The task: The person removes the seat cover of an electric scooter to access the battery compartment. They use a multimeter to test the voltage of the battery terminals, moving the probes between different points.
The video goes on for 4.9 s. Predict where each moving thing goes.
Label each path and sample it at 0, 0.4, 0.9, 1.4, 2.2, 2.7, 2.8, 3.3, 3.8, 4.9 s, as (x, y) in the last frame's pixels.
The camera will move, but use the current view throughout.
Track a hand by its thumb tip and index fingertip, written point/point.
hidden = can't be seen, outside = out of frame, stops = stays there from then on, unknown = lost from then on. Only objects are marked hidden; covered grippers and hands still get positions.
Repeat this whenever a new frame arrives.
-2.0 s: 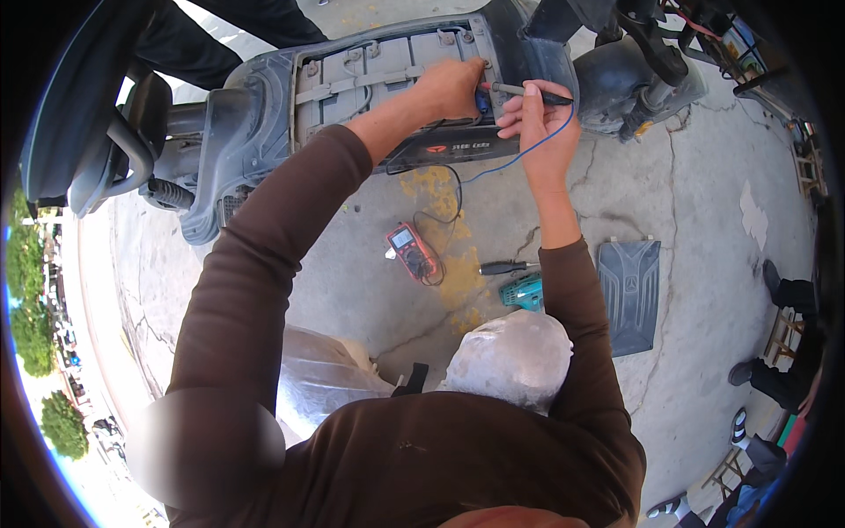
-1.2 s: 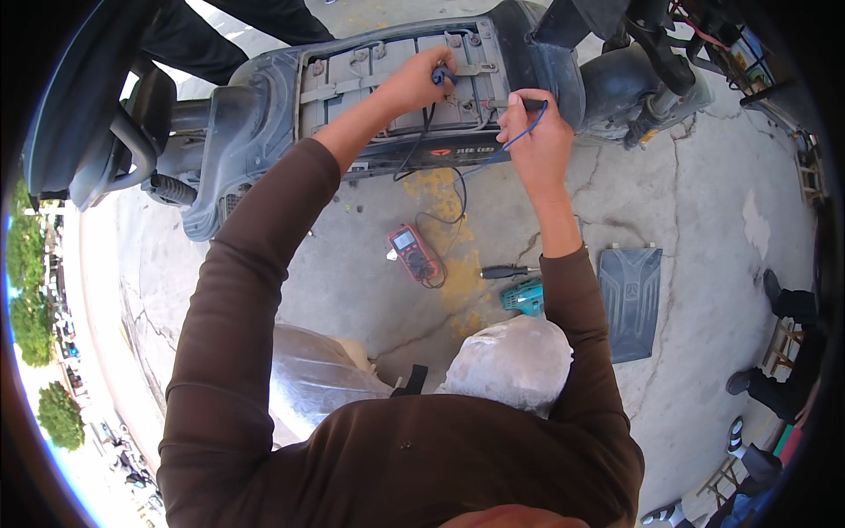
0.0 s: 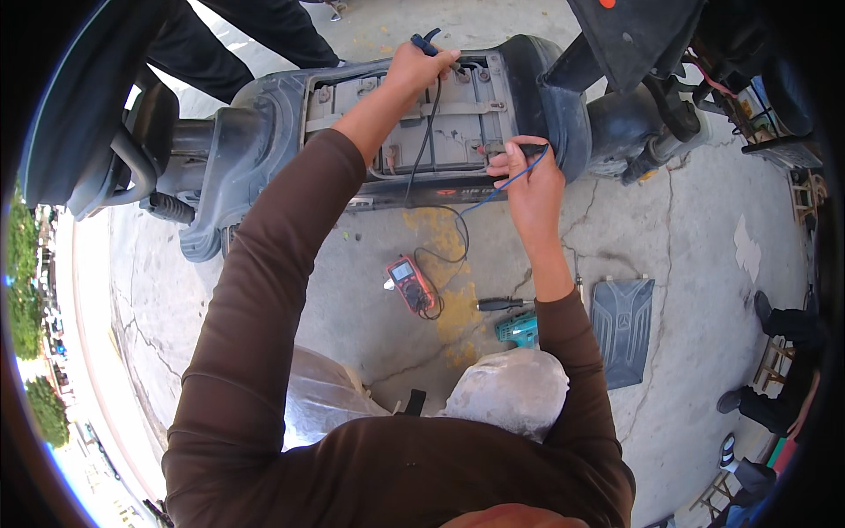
blue-handled test probe with black lead: (434, 53) (439, 48) (463, 50) (485, 53) (487, 52) (485, 52) (485, 52) (484, 52) (481, 52) (493, 55)
left hand: (458, 53)/(449, 62) (462, 54)/(449, 61) (479, 45)/(464, 51) (486, 42)/(483, 53) (470, 42)/(468, 52) (468, 42)/(466, 52) (468, 43)/(466, 52) (466, 43)/(462, 52) (467, 38)/(461, 46) (501, 36)/(498, 36)
right hand: (509, 142)/(508, 146) (511, 142)/(509, 144) (516, 138)/(517, 138) stops

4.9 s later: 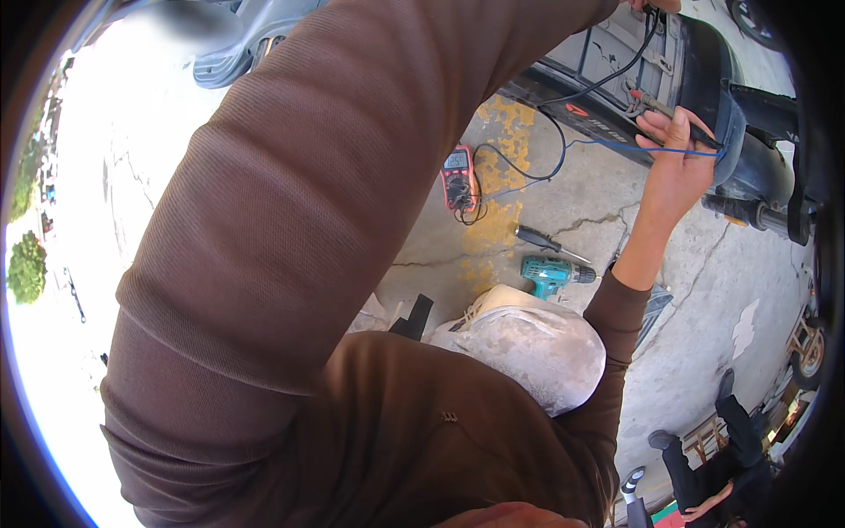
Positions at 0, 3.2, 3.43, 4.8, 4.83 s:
blue-handled test probe with black lead: (652, 8) outside (521, 26) (506, 11) (506, 12)
black-handled test probe with blue lead: (676, 117) (589, 65) stops
left hand: (671, 0)/outside outside (502, 19)/(521, 15) (500, 18)/(510, 8) (501, 20)/(510, 10)
right hand: (681, 112)/(677, 110) (580, 59)/(584, 45) (584, 61)/(588, 49) (574, 60)/(581, 48) (574, 60)/(581, 47)

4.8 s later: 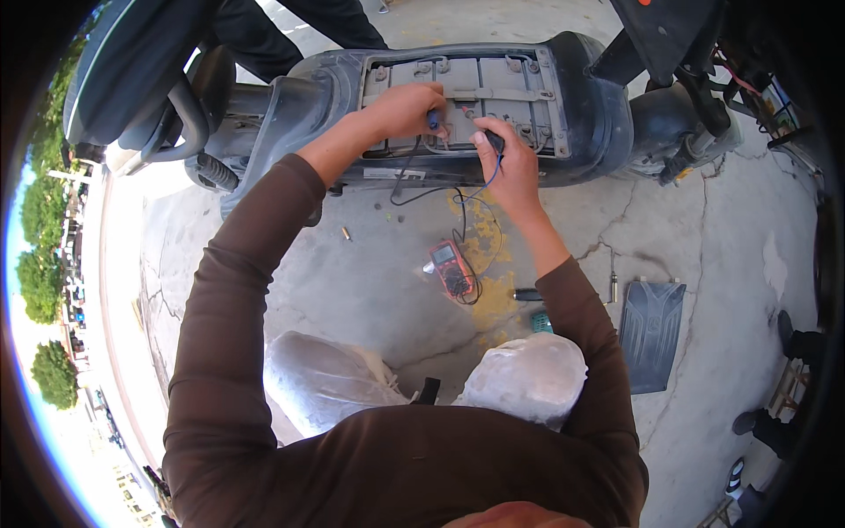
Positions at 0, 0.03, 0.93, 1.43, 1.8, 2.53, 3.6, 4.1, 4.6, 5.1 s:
blue-handled test probe with black lead: (434, 120) (434, 121) (422, 81) (398, 53) (398, 45) (429, 40) hidden hidden hidden hidden
black-handled test probe with blue lead: (488, 135) (490, 136) (488, 129) (487, 127) (485, 132) (488, 126) (481, 109) stops
left hand: (432, 127)/(436, 117) (434, 129)/(437, 118) (430, 83)/(438, 70) (416, 49)/(417, 47) (416, 43)/(419, 46) (445, 47)/(440, 49) (454, 37)/(449, 35) stops
right hand: (481, 137)/(483, 125) (481, 137)/(483, 125) (480, 123)/(479, 125) (479, 123)/(480, 124) (471, 131)/(473, 128) (475, 123)/(476, 125) (475, 105)/(475, 107) stops

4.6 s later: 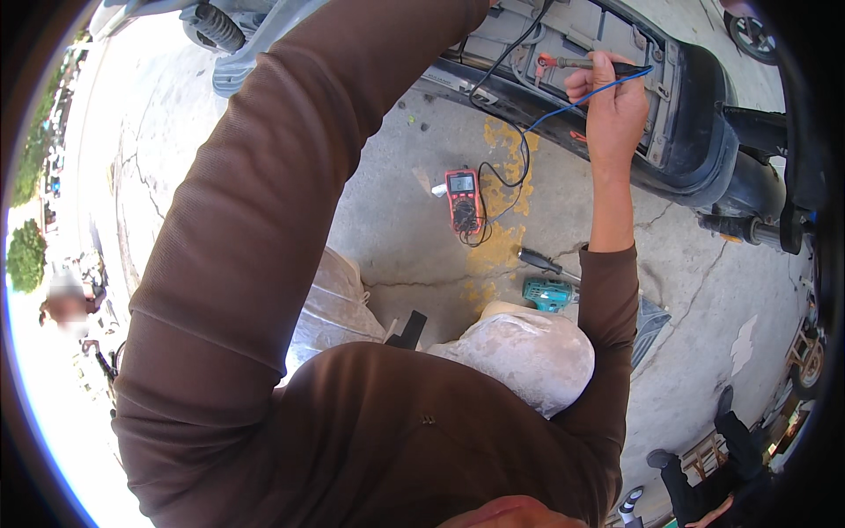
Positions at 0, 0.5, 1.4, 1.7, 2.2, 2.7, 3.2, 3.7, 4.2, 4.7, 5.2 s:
blue-handled test probe with black lead: hidden hidden hidden outside (433, 108) (406, 162) (436, 169) (428, 173) (429, 177) (429, 177) hidden
black-handled test probe with blue lead: (597, 65) (597, 65) (597, 67) (601, 63) (504, 125) (402, 203) (427, 220) (422, 222) (420, 227) (434, 210) (443, 251)
left hand: outside outside outside outside (465, 100)/(507, 112) (405, 144)/(450, 164) (450, 158)/(480, 184) (443, 164)/(467, 189) (446, 167)/(465, 198) (446, 172)/(462, 199) (478, 208)/(482, 217)
right hand: (596, 56)/(589, 57) (595, 56)/(589, 56) (599, 58)/(592, 60) (605, 55)/(589, 54) (485, 202)/(479, 164) (326, 455)/(299, 436) (392, 515)/(365, 520) (349, 507)/(335, 511) (360, 512)/(330, 499) (329, 335)/(318, 326) (401, 226)/(389, 203)

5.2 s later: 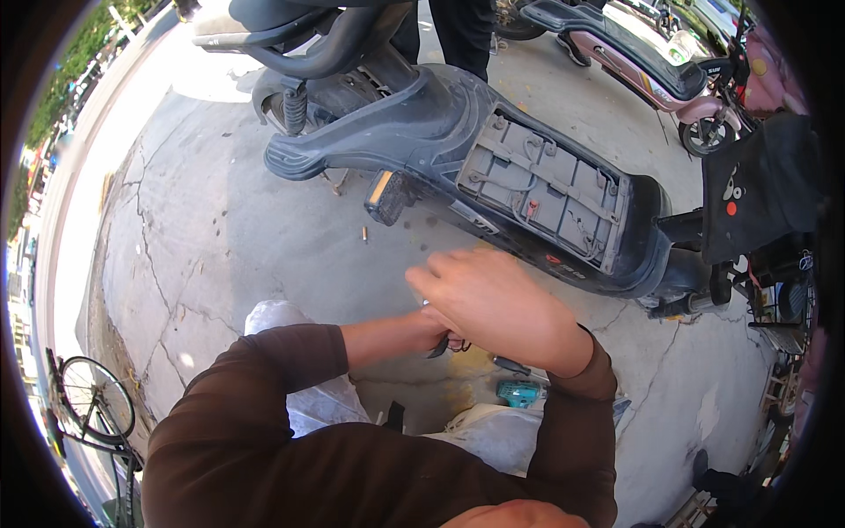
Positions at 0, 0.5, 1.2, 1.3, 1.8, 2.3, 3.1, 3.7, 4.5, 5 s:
blue-handled test probe with black lead: hidden hidden hidden hidden hidden (436, 289) (443, 284) (439, 287) (458, 348) (469, 334)
black-handled test probe with blue lead: (440, 346) hidden hidden hidden hidden (433, 326) (439, 323) (437, 326) hidden hidden
left hand: (471, 312)/(473, 320) (461, 287)/(465, 293) (462, 293)/(468, 296) (462, 293)/(469, 294) (459, 290)/(467, 288) (454, 297)/(460, 290) (461, 297)/(467, 290) (461, 294)/(467, 288) (476, 352)/(502, 330) (475, 343)/(489, 332)
right hand: (443, 307)/(441, 289) (413, 297)/(409, 288) (409, 301)/(407, 292) (408, 302)/(406, 292) (411, 299)/(415, 290) (467, 209)/(476, 203) (534, 194)/(531, 198) (568, 176)/(564, 170) (538, 192)/(539, 186) (542, 193)/(542, 184)

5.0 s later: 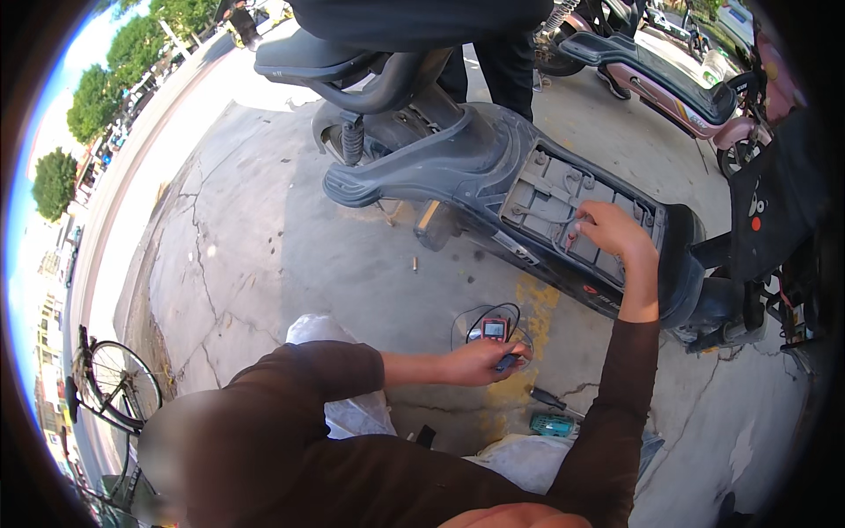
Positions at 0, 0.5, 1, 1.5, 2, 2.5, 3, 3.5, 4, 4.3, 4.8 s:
right hand: (582, 226)/(582, 218) (581, 226)/(580, 218) (578, 228)/(580, 219) (572, 226)/(575, 221) (567, 226)/(568, 219) (559, 228)/(561, 222) (560, 228)/(562, 222) (566, 222)/(562, 219) (547, 242)/(556, 246) (544, 243)/(552, 242) (542, 237)/(552, 235)

